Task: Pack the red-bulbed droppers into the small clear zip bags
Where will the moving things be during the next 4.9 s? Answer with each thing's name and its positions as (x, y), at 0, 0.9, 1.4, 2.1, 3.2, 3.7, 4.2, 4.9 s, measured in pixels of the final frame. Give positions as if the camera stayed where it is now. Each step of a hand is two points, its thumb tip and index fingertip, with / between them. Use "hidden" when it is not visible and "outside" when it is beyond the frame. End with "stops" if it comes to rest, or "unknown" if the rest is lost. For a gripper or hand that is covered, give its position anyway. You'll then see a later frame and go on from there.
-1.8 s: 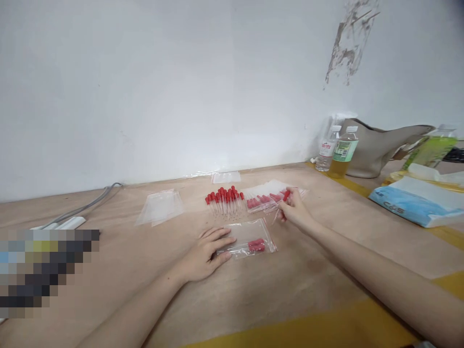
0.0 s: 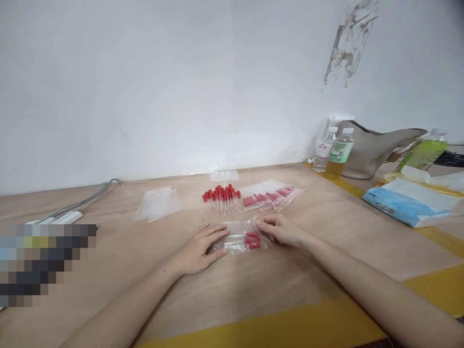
red-bulbed dropper: hidden hidden (240, 195) (277, 211) (241, 233) stops
red-bulbed dropper: hidden hidden hidden hidden hidden hidden (234, 193) (272, 209)
right hand: (256, 224)/(259, 233) (251, 197)/(248, 198) (241, 197)/(239, 195) (275, 208)/(279, 203) (259, 224)/(260, 225) (237, 190)/(238, 191) (230, 180)/(232, 184) (279, 198)/(282, 201)

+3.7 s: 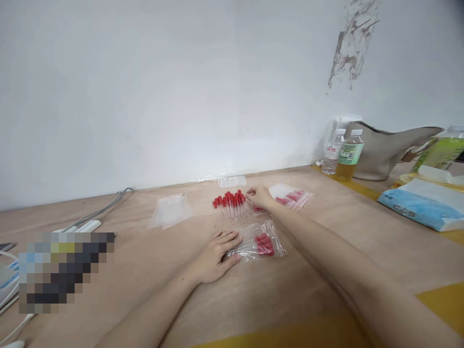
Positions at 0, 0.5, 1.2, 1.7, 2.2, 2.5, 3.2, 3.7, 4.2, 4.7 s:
clear zip bag: (257, 241) (257, 241) (257, 241) (256, 243) (255, 243) (256, 242) (275, 199) (265, 203) (261, 205) (261, 205)
clear zip bag: hidden hidden hidden hidden hidden hidden (169, 211) (168, 210) (170, 211) (188, 206)
red-bulbed dropper: hidden (244, 198) (284, 214) (266, 230) (253, 234) hidden hidden hidden hidden hidden
red-bulbed dropper: hidden hidden hidden hidden hidden hidden hidden hidden (243, 204) (261, 196)
right hand: (247, 195)/(247, 196) (239, 186)/(241, 190) (290, 203)/(293, 205) (273, 229)/(274, 226) (264, 227)/(267, 229) (268, 218)/(269, 225) (287, 187)/(288, 188) (268, 201)/(277, 201) (243, 205)/(244, 198) (258, 196)/(260, 188)

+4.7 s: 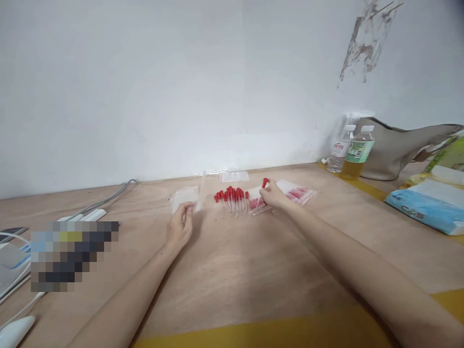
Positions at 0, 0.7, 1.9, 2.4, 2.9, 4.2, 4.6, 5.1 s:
clear zip bag: (189, 198) (255, 242) (254, 239) (253, 240) (253, 239) (260, 239) stops
red-bulbed dropper: (262, 191) (287, 214) (271, 225) (266, 238) (259, 244) (261, 250) stops
left hand: (191, 210)/(194, 207) (239, 257)/(248, 240) (240, 257)/(248, 234) (241, 256)/(250, 235) (240, 257)/(248, 242) (239, 259)/(248, 249) (239, 259)/(248, 249) (240, 262)/(248, 248)
right hand: (260, 191)/(262, 184) (285, 209)/(295, 201) (280, 220)/(283, 216) (275, 241)/(277, 232) (272, 238)/(276, 246) (275, 219)/(276, 214) (248, 194)/(247, 196) (248, 189)/(248, 188)

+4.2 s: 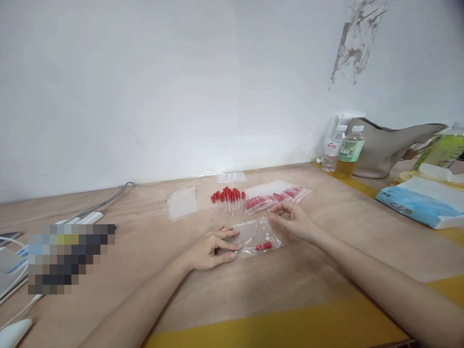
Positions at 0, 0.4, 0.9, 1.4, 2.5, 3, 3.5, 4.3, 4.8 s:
red-bulbed dropper: hidden (245, 198) (245, 194) (292, 210) (254, 245) hidden hidden hidden hidden
red-bulbed dropper: hidden hidden hidden hidden hidden (238, 196) (237, 189) (268, 225) (251, 236)
left hand: (234, 258)/(243, 248) (234, 258)/(243, 248) (235, 261)/(243, 247) (235, 262)/(242, 234) (236, 262)/(245, 244) (236, 259)/(245, 246) (235, 262)/(245, 247) (236, 261)/(243, 234) (236, 261)/(243, 236)
right hand: (270, 218)/(271, 214) (244, 195)/(243, 197) (245, 190)/(244, 189) (295, 197)/(297, 196) (274, 223)/(270, 224) (236, 191)/(237, 191) (235, 186)/(235, 185) (276, 215)/(279, 213) (267, 233)/(267, 234)

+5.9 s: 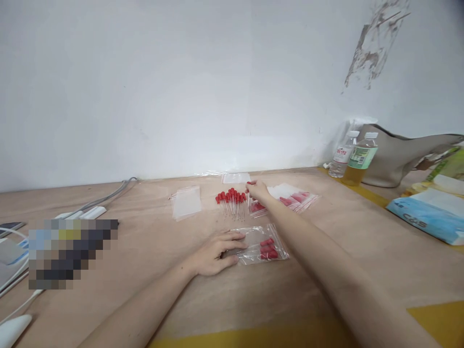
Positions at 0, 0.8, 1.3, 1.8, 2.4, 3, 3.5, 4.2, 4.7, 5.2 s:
red-bulbed dropper: (249, 191) (272, 229) (255, 238) (255, 242) (255, 242) (255, 242) (255, 242) hidden hidden hidden
red-bulbed dropper: hidden hidden hidden hidden (249, 192) (290, 214) (291, 216) (258, 234) (254, 233) hidden
left hand: (237, 260)/(250, 248) (239, 261)/(246, 232) (240, 261)/(248, 233) (238, 261)/(249, 242) unknown
right hand: (246, 186)/(248, 186) (276, 226)/(282, 222) (270, 237)/(266, 230) (259, 201)/(255, 203) (249, 191)/(250, 187) (289, 209)/(297, 207) (293, 209)/(299, 209) (268, 228)/(265, 228) (267, 228)/(266, 229) (272, 223)/(269, 227)

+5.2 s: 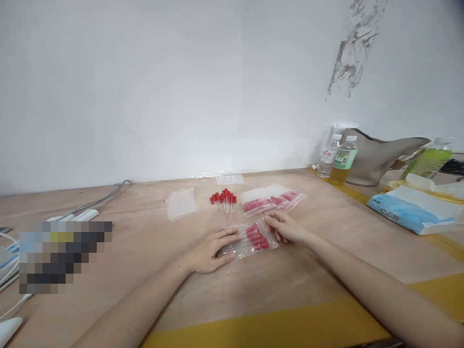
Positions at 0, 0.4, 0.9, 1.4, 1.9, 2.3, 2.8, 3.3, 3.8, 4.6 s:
clear zip bag: (250, 239) (257, 234) (255, 198) (255, 199) (249, 200) stops
clear zip bag: (181, 203) (181, 203) (180, 201) (181, 203) (236, 226) (248, 239) (249, 242) (249, 242) (248, 242) (246, 238)
red-bulbed dropper: hidden hidden hidden hidden hidden (235, 200) (245, 190) (289, 211) (263, 231) (253, 242)
left hand: (233, 257)/(242, 237) (225, 236)/(227, 221) (188, 215)/(184, 207) (183, 215)/(184, 216) (212, 234)/(217, 241) (227, 254)/(231, 250) (228, 256)/(237, 246) (230, 259)/(239, 244) (232, 259)/(239, 234) (232, 258)/(240, 234)
right hand: (263, 221)/(261, 225) (265, 221)/(266, 223) (262, 193)/(266, 194) (256, 202)/(263, 199) (251, 195)/(249, 196) (236, 203)/(234, 199) (244, 188)/(245, 184) (290, 205)/(298, 202) (273, 222)/(276, 219) (269, 241)/(269, 236)

